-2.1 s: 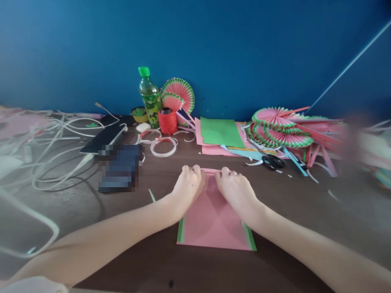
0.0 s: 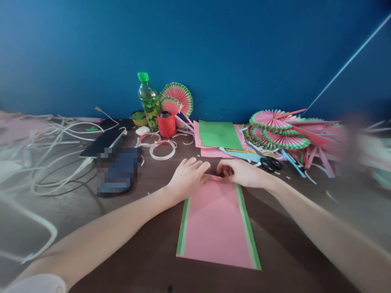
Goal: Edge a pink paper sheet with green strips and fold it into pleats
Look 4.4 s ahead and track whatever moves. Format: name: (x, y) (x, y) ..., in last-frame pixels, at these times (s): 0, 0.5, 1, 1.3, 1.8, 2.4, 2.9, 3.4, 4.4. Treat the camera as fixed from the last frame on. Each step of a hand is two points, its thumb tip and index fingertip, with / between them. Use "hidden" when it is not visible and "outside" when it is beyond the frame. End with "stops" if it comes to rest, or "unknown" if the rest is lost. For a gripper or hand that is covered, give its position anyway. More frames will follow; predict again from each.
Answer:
pink paper sheet with green edges: (216, 219) (222, 230) (208, 169) (219, 143) (213, 145) (210, 163) stops
left hand: (209, 175)/(204, 173) (202, 181)/(206, 183) (199, 149)/(198, 153) (196, 145)/(199, 143) (196, 152)/(193, 157) (198, 179)/(196, 179) (196, 181)/(194, 182) stops
right hand: (221, 181)/(220, 176) (223, 185)/(221, 181) (230, 150)/(227, 153) (243, 148)/(240, 142) (232, 154)/(230, 157) (224, 181)/(228, 185) (224, 185)/(228, 187) (225, 189)/(230, 189) (225, 190)/(231, 187)

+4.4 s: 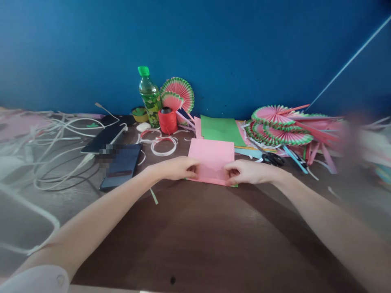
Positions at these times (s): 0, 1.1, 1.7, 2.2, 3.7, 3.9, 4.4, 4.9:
pink paper sheet with green edges: (211, 161) (211, 161) (210, 161) (211, 161) (215, 199) stops
left hand: (197, 177)/(194, 176) (195, 176)/(207, 181) (198, 177)/(202, 181) (196, 184)/(196, 179) (192, 164)/(196, 163) (190, 165)/(193, 167) stops
right hand: (226, 185)/(233, 182) (227, 182)/(216, 181) (227, 185)/(213, 182) (225, 182)/(223, 186) (229, 165)/(225, 169) (228, 168)/(225, 171) (232, 167)/(227, 172) (233, 168)/(229, 172)

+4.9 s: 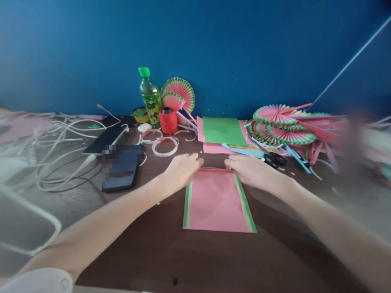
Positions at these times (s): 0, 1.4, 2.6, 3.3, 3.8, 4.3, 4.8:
pink paper sheet with green edges: (217, 200) (214, 205) (214, 206) (218, 153) (213, 160) stops
left hand: (191, 167)/(195, 168) (195, 181)/(207, 170) (203, 171)/(205, 172) (205, 152)/(206, 154) (205, 172)/(204, 174) (203, 175)/(204, 175) (203, 178)/(202, 176)
right hand: (235, 168)/(231, 172) (235, 182)/(214, 171) (226, 172)/(220, 172) (234, 151)/(227, 153) (225, 171)/(222, 175) (224, 175)/(221, 176) (223, 178)/(226, 178)

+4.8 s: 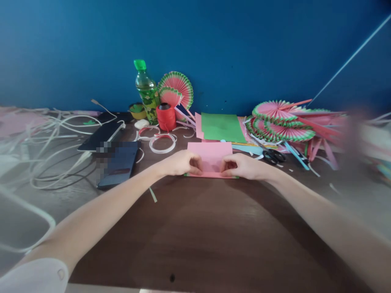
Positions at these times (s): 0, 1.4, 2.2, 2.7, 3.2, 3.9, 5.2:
pink paper sheet with green edges: (210, 160) (209, 159) (209, 159) (209, 159) (209, 160) (214, 148) (214, 193)
left hand: (201, 175)/(199, 173) (202, 176)/(208, 174) (198, 174)/(208, 178) (195, 176)/(208, 176) (195, 177)/(204, 174) (196, 146)/(202, 147) (192, 165)/(195, 167)
right hand: (221, 175)/(224, 175) (219, 177)/(215, 176) (225, 177)/(217, 177) (228, 177)/(219, 177) (228, 176)/(226, 177) (236, 148)/(232, 153) (231, 167)/(228, 171)

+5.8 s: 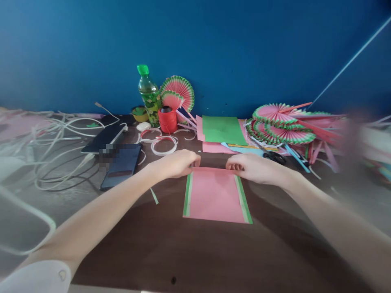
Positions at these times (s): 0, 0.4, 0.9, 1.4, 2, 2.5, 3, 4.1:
left hand: (192, 168)/(195, 169) (190, 166)/(195, 169) (190, 166)/(196, 168) (191, 166)/(196, 168) (195, 174)/(197, 177) (193, 175)/(195, 180) (198, 180)/(208, 168) (199, 170)/(199, 174)
right hand: (234, 170)/(229, 174) (234, 170)/(231, 174) (238, 169)/(233, 174) (238, 172)/(230, 173) (232, 177)/(226, 179) (235, 181)/(229, 183) (233, 182)/(217, 169) (232, 172)/(228, 173)

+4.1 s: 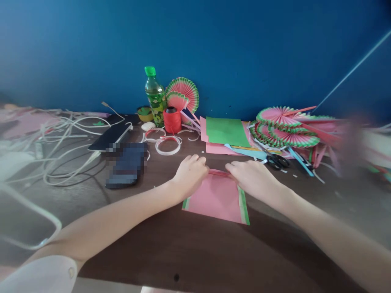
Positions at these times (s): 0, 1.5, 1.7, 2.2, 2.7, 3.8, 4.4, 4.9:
pink paper sheet with green edges: (216, 196) (218, 162) (218, 165) stops
left hand: (203, 170)/(203, 174) (208, 168)/(206, 168) (204, 173)/(204, 173) (203, 172)/(202, 173) (201, 175)/(201, 173) (201, 178)/(199, 176) (200, 177)/(199, 176) (198, 175)/(210, 171)

